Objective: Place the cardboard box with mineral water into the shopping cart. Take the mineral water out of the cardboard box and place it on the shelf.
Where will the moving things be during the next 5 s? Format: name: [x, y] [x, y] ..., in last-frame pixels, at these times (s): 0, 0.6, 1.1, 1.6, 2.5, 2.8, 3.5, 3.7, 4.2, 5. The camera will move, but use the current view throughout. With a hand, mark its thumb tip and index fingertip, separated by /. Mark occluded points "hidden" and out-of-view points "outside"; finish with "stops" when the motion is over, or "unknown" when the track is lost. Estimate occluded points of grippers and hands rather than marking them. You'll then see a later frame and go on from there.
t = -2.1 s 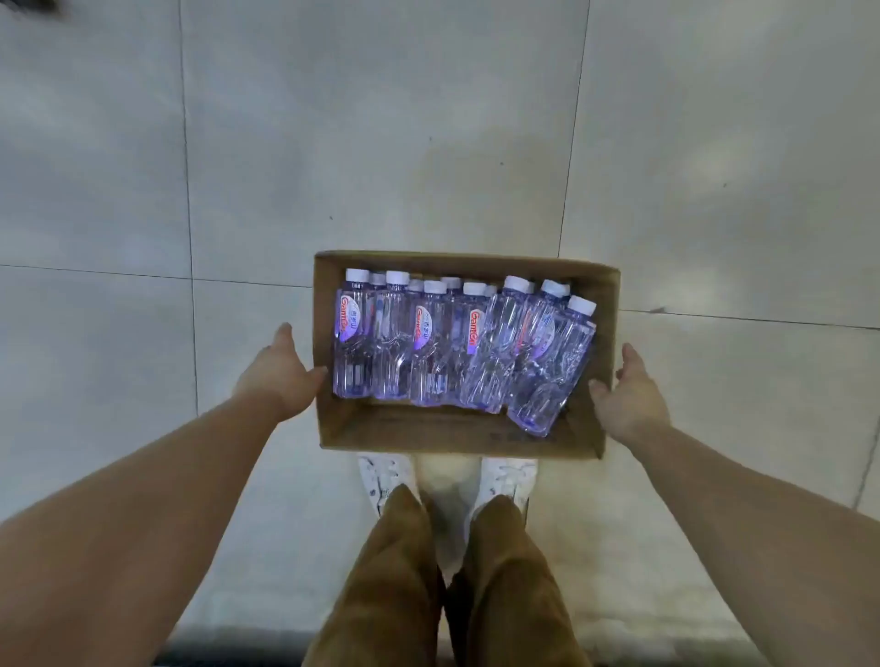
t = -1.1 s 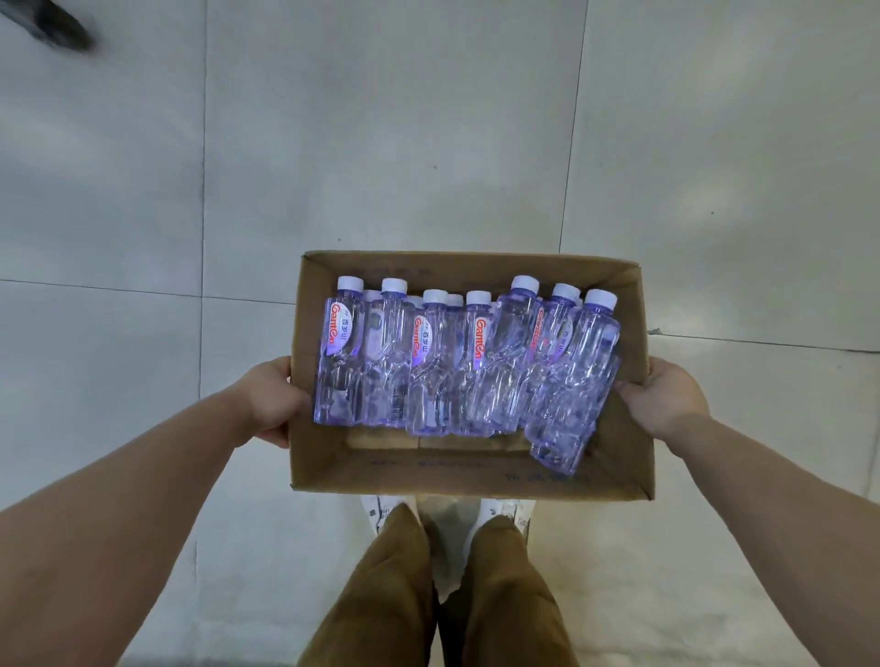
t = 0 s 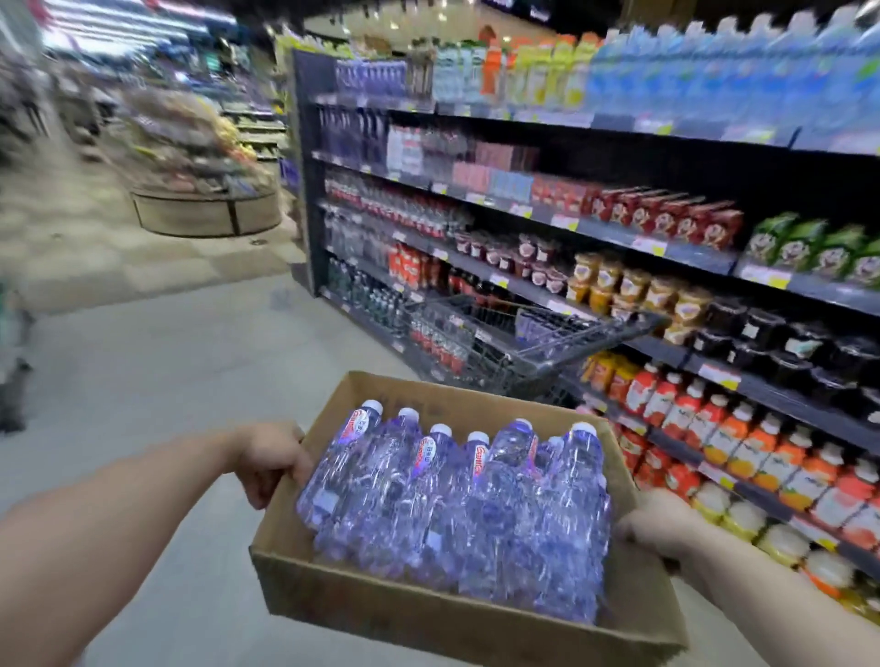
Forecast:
open cardboard box: [465, 516] [334, 325] [387, 268] [463, 269] [471, 338] [467, 354] [470, 339] [470, 339] [470, 339] hidden
clear Ganten water bottle: [572, 516] [572, 516] [572, 516] [572, 516] [572, 516] [572, 516] [488, 364] [488, 365] [488, 365] [449, 187]
clear Ganten water bottle: [500, 495] [500, 495] [500, 495] [500, 495] [500, 495] [500, 495] [500, 495] [500, 495] [481, 352] [433, 175]
left hand: [288, 487]/[294, 485] [220, 302]/[226, 315] [321, 248]/[323, 260] [421, 254]/[422, 256] [443, 319]/[442, 325] [445, 336]/[438, 339] [463, 333]/[465, 329] [473, 350]/[474, 347] [483, 351]/[479, 356] [434, 188]/[438, 182]
right hand: [626, 543]/[624, 545] [435, 334]/[439, 335] [459, 285]/[462, 285] [517, 297]/[515, 295] [505, 371]/[503, 373] [499, 384]/[500, 388] [489, 358]/[502, 368] [483, 351]/[497, 376] [481, 357]/[489, 370] [434, 192]/[441, 191]

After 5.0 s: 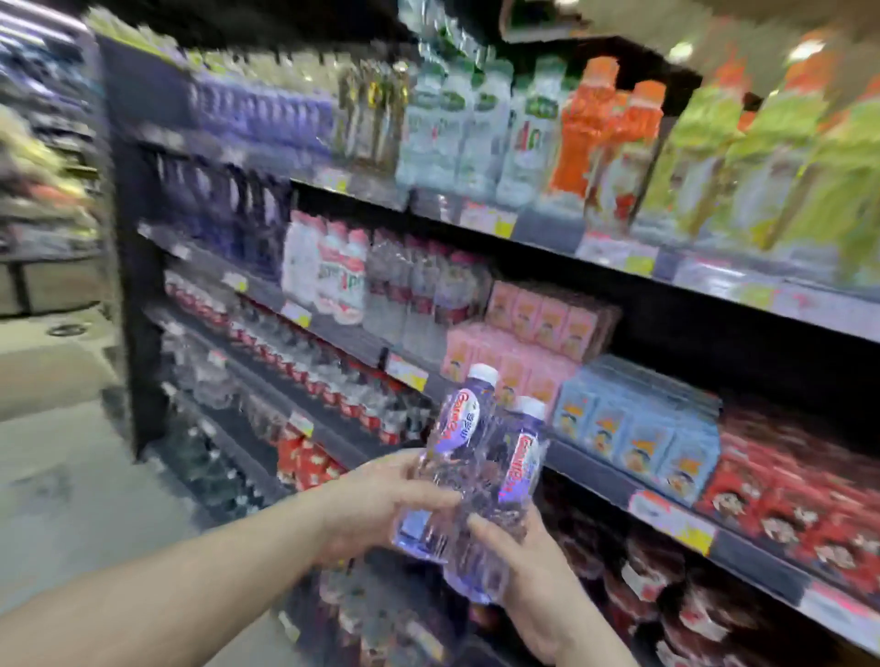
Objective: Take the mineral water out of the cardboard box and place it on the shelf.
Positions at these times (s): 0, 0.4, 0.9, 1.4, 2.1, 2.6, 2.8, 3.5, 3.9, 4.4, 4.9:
clear Ganten water bottle: [500, 498] [177, 233] [120, 151] [210, 111] [278, 93] [299, 125] [300, 126] [263, 124] [252, 123] [260, 127] [253, 124]
clear Ganten water bottle: [445, 461] [93, 196] [38, 131] [158, 106] [234, 89] [251, 102] [242, 101] [198, 86] [208, 91] [212, 101] [225, 104]
left hand: [452, 517]/[472, 504] [87, 234]/[129, 220] [40, 153]/[60, 145] [153, 118]/[168, 118] [219, 103]/[228, 103] [240, 110]/[248, 110] [236, 112]/[237, 109] [193, 98]/[198, 96] [199, 103]/[206, 98] [206, 110]/[210, 107] [219, 116]/[227, 111]
right hand: [452, 537]/[461, 485] [122, 255]/[165, 239] [61, 149]/[128, 151] [162, 109]/[216, 113] [249, 102]/[278, 104] [276, 141]/[304, 138] [282, 148]/[300, 144] [244, 143]/[266, 143] [237, 140]/[249, 141] [237, 142]/[261, 146] [207, 124]/[223, 114]

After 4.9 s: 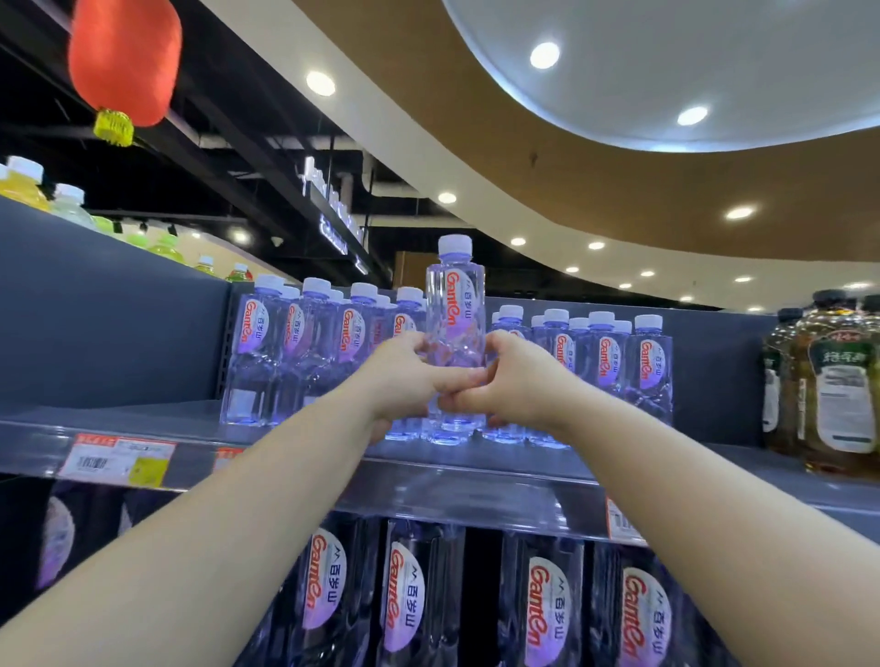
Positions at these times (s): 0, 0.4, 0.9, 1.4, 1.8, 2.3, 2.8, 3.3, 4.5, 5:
clear Ganten water bottle: [455, 340] [520, 372] [505, 373] [501, 374] [503, 370] [503, 370] hidden hidden hidden hidden
left hand: [486, 379]/[466, 357] [470, 393]/[442, 361] [449, 406]/[432, 378] [452, 415]/[435, 383] [472, 397]/[446, 372] outside unknown
right hand: [435, 404]/[457, 366] [501, 425]/[530, 412] [493, 424]/[522, 419] [477, 426]/[520, 402] [528, 383]/[564, 361] outside unknown

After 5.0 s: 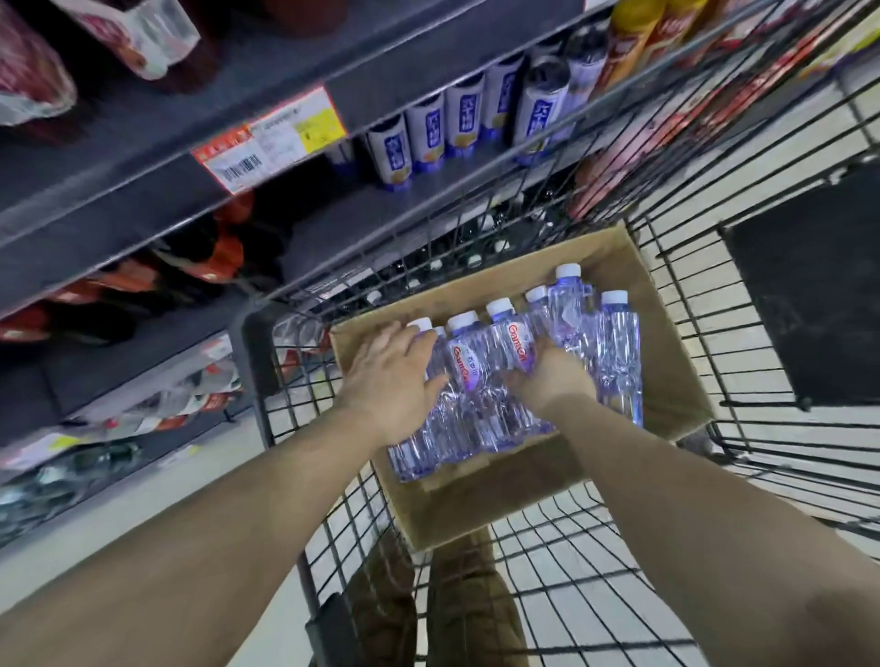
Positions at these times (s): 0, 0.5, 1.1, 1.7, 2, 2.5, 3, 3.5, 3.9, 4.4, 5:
clear Ganten water bottle: [481, 380] [481, 380] [478, 397] hidden hidden hidden hidden hidden hidden hidden hidden
clear Ganten water bottle: [520, 362] [459, 336] [404, 376] [64, 454] hidden hidden hidden hidden hidden hidden hidden
left hand: [447, 367]/[432, 321] [486, 407]/[455, 367] [424, 428]/[405, 381] [213, 616]/[224, 393] unknown
right hand: [503, 366]/[538, 334] [446, 351]/[473, 338] [475, 395]/[504, 372] [287, 599]/[402, 400] unknown

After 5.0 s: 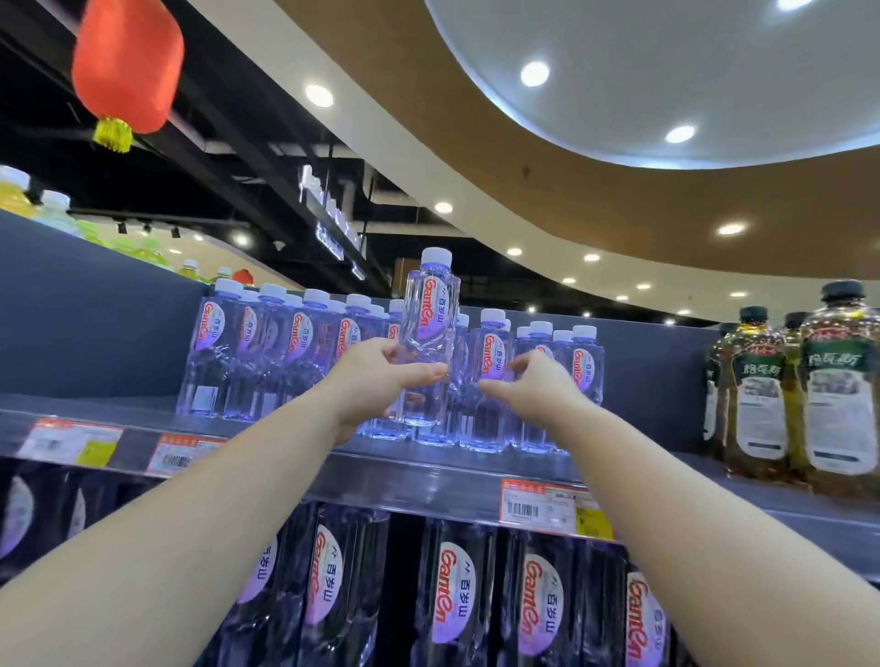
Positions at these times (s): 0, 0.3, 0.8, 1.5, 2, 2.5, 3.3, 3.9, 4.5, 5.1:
clear Ganten water bottle: [428, 337] [492, 351] [552, 384] [533, 384] stops
left hand: [450, 362]/[418, 352] [519, 375]/[494, 372] [492, 399]/[465, 382] [497, 401]/[469, 378] [516, 424]/[488, 396] outside unknown
right hand: [475, 384]/[508, 370] [481, 396]/[506, 362] [538, 433]/[571, 416] [521, 431]/[554, 414] [565, 408]/[590, 384] outside unknown

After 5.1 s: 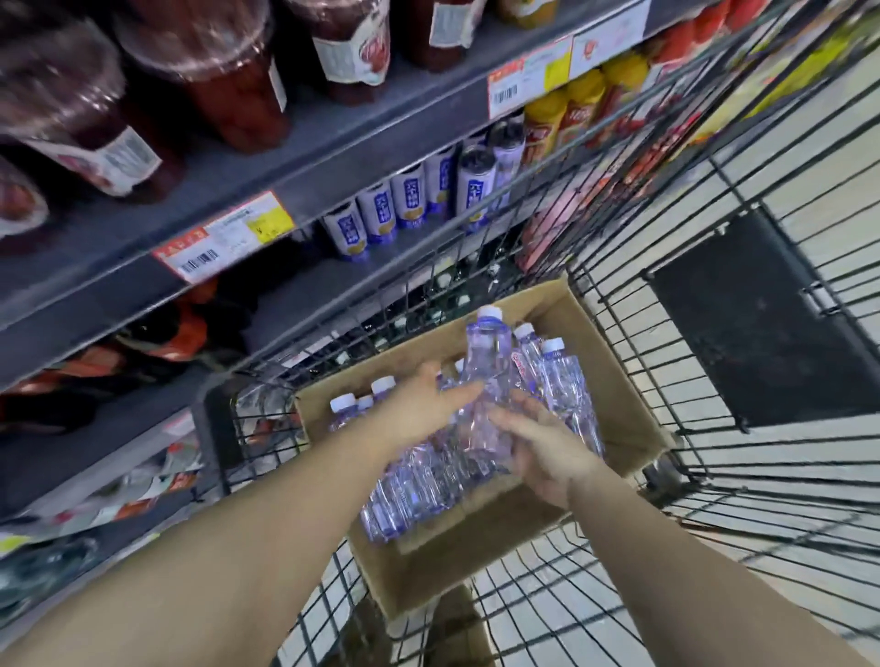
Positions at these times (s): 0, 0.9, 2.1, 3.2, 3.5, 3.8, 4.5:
clear Ganten water bottle: [487, 388] [445, 403] hidden hidden hidden hidden hidden
clear Ganten water bottle: [571, 399] [536, 398] hidden hidden hidden hidden hidden
left hand: [490, 385]/[449, 367] [491, 425]/[442, 392] unknown
right hand: [478, 415]/[487, 392] [518, 443]/[537, 419] unknown

